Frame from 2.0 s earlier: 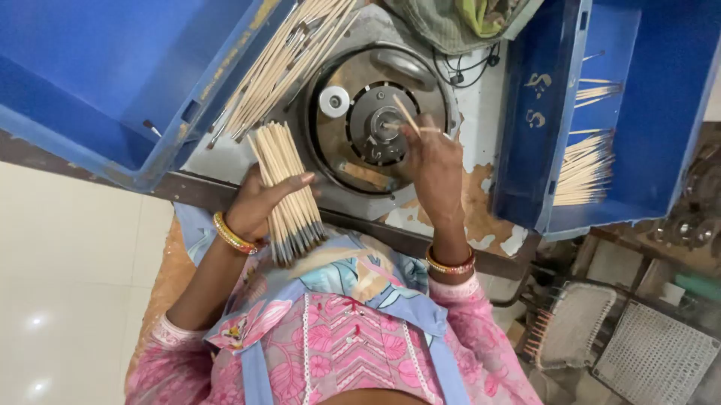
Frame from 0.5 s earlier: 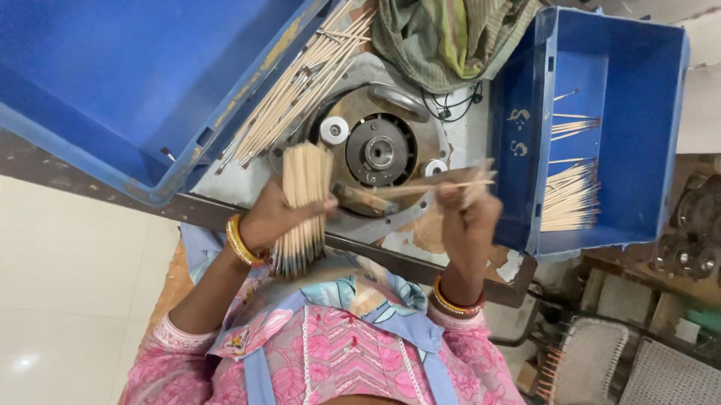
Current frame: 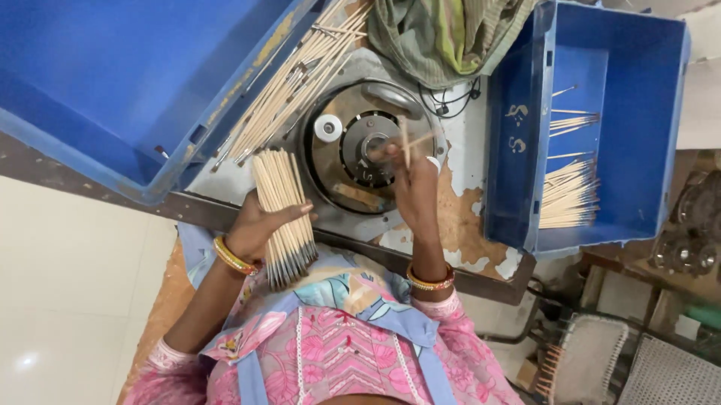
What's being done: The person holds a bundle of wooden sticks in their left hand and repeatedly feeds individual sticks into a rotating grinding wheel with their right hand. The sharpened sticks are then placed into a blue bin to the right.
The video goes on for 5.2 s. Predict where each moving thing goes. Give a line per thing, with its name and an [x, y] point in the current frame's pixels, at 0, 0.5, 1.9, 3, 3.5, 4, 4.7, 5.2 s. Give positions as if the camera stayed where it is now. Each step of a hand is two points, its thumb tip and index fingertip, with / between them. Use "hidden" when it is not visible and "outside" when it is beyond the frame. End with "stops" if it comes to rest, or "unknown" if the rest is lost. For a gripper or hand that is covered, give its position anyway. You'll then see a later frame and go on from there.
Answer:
large bundle of wooden brush sticks: [284, 216] [290, 216] [310, 213] [294, 225] [306, 212] [293, 220] [303, 210] [294, 221]
small bunch of wooden brush sticks: [406, 146] [390, 140] [358, 204] [382, 149] [335, 205] [380, 148] [431, 193] [388, 152]
left hand: [304, 210]/[300, 199] [304, 191]/[308, 185] [335, 227]/[341, 203] [307, 202]/[311, 192] [331, 224]/[334, 200] [307, 214]/[305, 198] [328, 216]/[323, 202] [310, 216]/[309, 203]
right hand: [392, 150]/[385, 149] [410, 158]/[407, 134] [356, 215]/[358, 203] [407, 170]/[402, 146] [347, 216]/[348, 200] [396, 165]/[398, 141] [415, 202]/[418, 190] [396, 163]/[392, 154]

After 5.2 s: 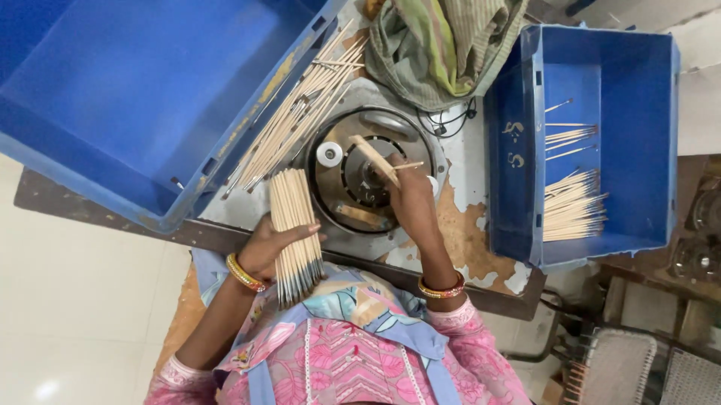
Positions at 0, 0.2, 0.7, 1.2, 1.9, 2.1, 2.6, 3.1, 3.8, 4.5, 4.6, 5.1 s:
large bundle of wooden brush sticks: [295, 235] [305, 229] [287, 233] [289, 219] [305, 226] [289, 215] [297, 228] [283, 225] [288, 231] [295, 216] [297, 233] [301, 232]
small bunch of wooden brush sticks: [382, 165] [353, 200] [370, 169] [438, 195] [346, 222] [402, 170] [382, 181] [377, 163] [376, 163] [451, 189] [381, 172] [351, 210]
left hand: [310, 230]/[310, 218] [330, 240]/[327, 214] [301, 226]/[304, 216] [313, 220]/[311, 203] [323, 245]/[326, 220] [310, 213]/[310, 208] [320, 238]/[317, 209] [295, 210]/[300, 202] [303, 212]/[306, 206] [317, 211]/[315, 211] [312, 218]/[316, 209] [327, 241]/[323, 212]
right hand: [390, 176]/[385, 167] [352, 222]/[352, 205] [383, 179]/[383, 165] [409, 196]/[405, 191] [350, 227]/[348, 222] [407, 184]/[403, 181] [371, 202]/[360, 194] [383, 177]/[390, 151] [392, 184]/[389, 158] [422, 181]/[421, 173] [397, 188]/[396, 163] [348, 223]/[345, 198]

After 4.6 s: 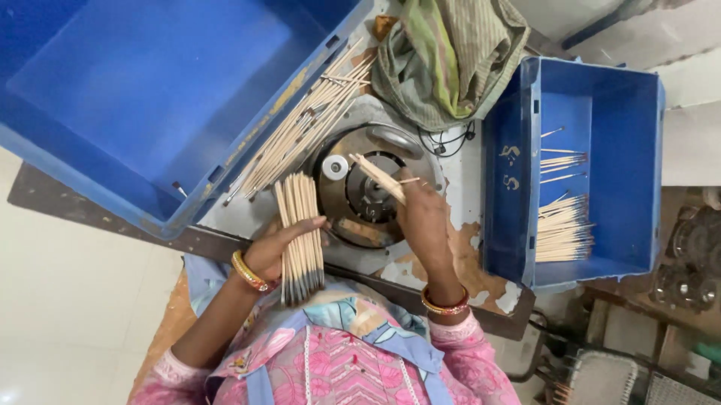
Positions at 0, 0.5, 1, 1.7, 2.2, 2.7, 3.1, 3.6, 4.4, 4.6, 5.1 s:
large bundle of wooden brush sticks: [301, 237] [305, 236] [288, 238] [316, 238] [283, 237] [303, 227] [285, 238] [296, 223] [297, 223] [295, 237] [306, 239]
small bunch of wooden brush sticks: [386, 182] [358, 217] [377, 179] [360, 237] [380, 180] [449, 212] [376, 180] [430, 191] [444, 196] [386, 182] [355, 230]
left hand: [317, 223]/[319, 214] [330, 247]/[328, 218] [305, 231]/[306, 218] [339, 257]/[346, 232] [298, 230]/[296, 218] [323, 233]/[321, 226] [302, 233]/[298, 219] [317, 218]/[316, 211] [318, 219]/[316, 215] [307, 219]/[308, 212] [333, 250]/[336, 233]
right hand: [401, 198]/[402, 174] [354, 230]/[353, 205] [393, 193]/[395, 168] [359, 246]/[353, 231] [387, 187]/[389, 169] [416, 209]/[418, 200] [389, 187]/[388, 171] [420, 188]/[423, 179] [417, 195]/[423, 190] [398, 191]/[402, 172] [356, 242]/[359, 224]

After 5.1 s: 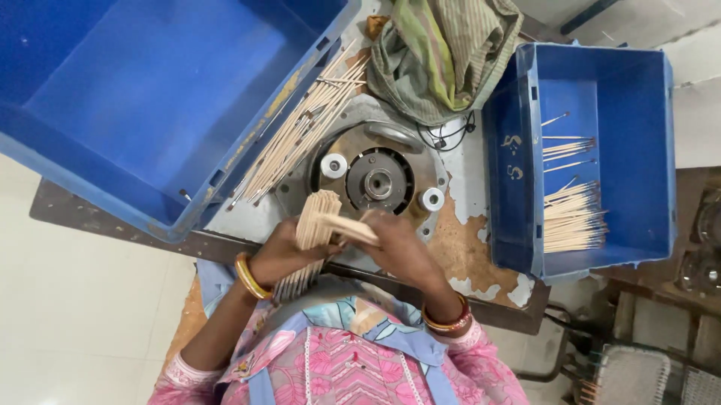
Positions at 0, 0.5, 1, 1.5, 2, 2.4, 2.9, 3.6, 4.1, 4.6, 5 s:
large bundle of wooden brush sticks: [309, 242] [290, 244] [294, 236] [299, 236] [300, 240] [305, 237] [300, 239] [304, 243] [315, 234] [293, 238] [309, 235]
small bunch of wooden brush sticks: [355, 231] [380, 185] [407, 185] [385, 194] [383, 181] [348, 227] [378, 179] [383, 185] [342, 238] [375, 183] [374, 229]
left hand: [335, 252]/[338, 235] [308, 237]/[306, 225] [313, 225]/[313, 219] [323, 243]/[322, 228] [311, 228]/[314, 223] [327, 246]/[328, 220] [313, 232]/[313, 221] [316, 229]/[318, 221] [333, 253]/[334, 228] [309, 237]/[307, 221] [333, 249]/[336, 228]
right hand: [356, 242]/[358, 225] [390, 191]/[392, 168] [412, 195]/[413, 181] [372, 197]/[373, 177] [397, 193]/[399, 168] [344, 241]/[347, 222] [393, 191]/[392, 169] [402, 196]/[396, 172] [355, 253]/[354, 233] [383, 192]/[384, 172] [366, 240]/[369, 223]

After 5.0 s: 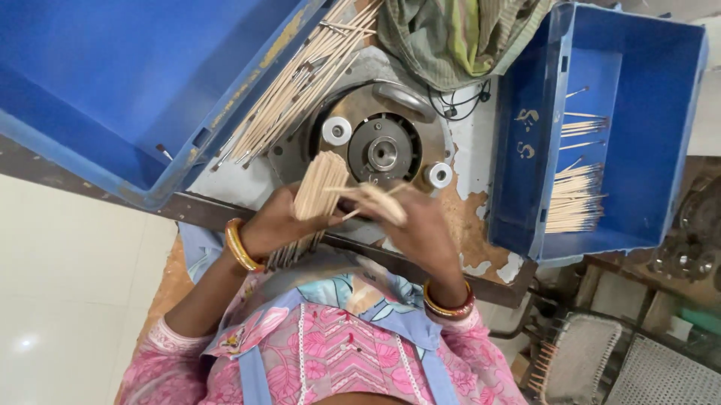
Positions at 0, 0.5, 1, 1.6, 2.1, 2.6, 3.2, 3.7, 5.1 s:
large bundle of wooden brush sticks: [311, 206] [299, 211] [302, 204] [319, 204] [298, 213] [305, 199] [310, 208] [304, 211] [306, 196]
small bunch of wooden brush sticks: [383, 205] [391, 154] [419, 156] [354, 205] [389, 158] [466, 184] [373, 189] [389, 156] [467, 197]
left hand: [337, 222]/[341, 200] [317, 210]/[318, 199] [322, 202]/[327, 197] [336, 223]/[343, 201] [321, 214]/[318, 195] [333, 200]/[330, 194] [337, 218]/[333, 205] [319, 204]/[318, 192] [329, 197]/[326, 188]
right hand: [373, 216]/[378, 198] [395, 164]/[400, 146] [426, 157]/[429, 139] [365, 218]/[370, 202] [400, 169]/[405, 142] [423, 179]/[427, 169] [378, 192]/[385, 174] [402, 169]/[407, 143] [416, 198]/[415, 188]

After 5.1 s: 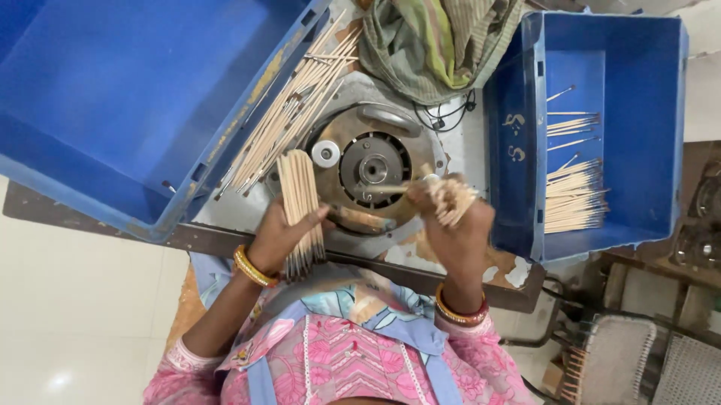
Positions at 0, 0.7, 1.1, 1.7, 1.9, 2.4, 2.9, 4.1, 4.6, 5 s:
large bundle of wooden brush sticks: [301, 214] [322, 225] [301, 232] [290, 208] [296, 231] [314, 215] [301, 229] [306, 220] [258, 229] [290, 233]
small bunch of wooden brush sticks: [451, 201] [343, 234] [380, 174] [456, 193] [381, 176] [340, 228] [373, 172] [377, 191] [453, 233] [543, 192]
left hand: [322, 213]/[320, 205] [337, 247]/[340, 223] [314, 227]/[316, 216] [312, 209]/[312, 199] [314, 229]/[313, 208] [329, 233]/[329, 210] [320, 237]/[319, 225] [332, 247]/[327, 232] [272, 237]/[271, 220] [306, 236]/[305, 228]
right hand: [402, 207]/[399, 197] [354, 247]/[354, 225] [393, 186]/[394, 163] [405, 194]/[401, 181] [388, 186]/[390, 160] [356, 241]/[354, 223] [388, 180]/[388, 155] [355, 210]/[352, 194] [449, 250]/[458, 228] [547, 196]/[546, 190]

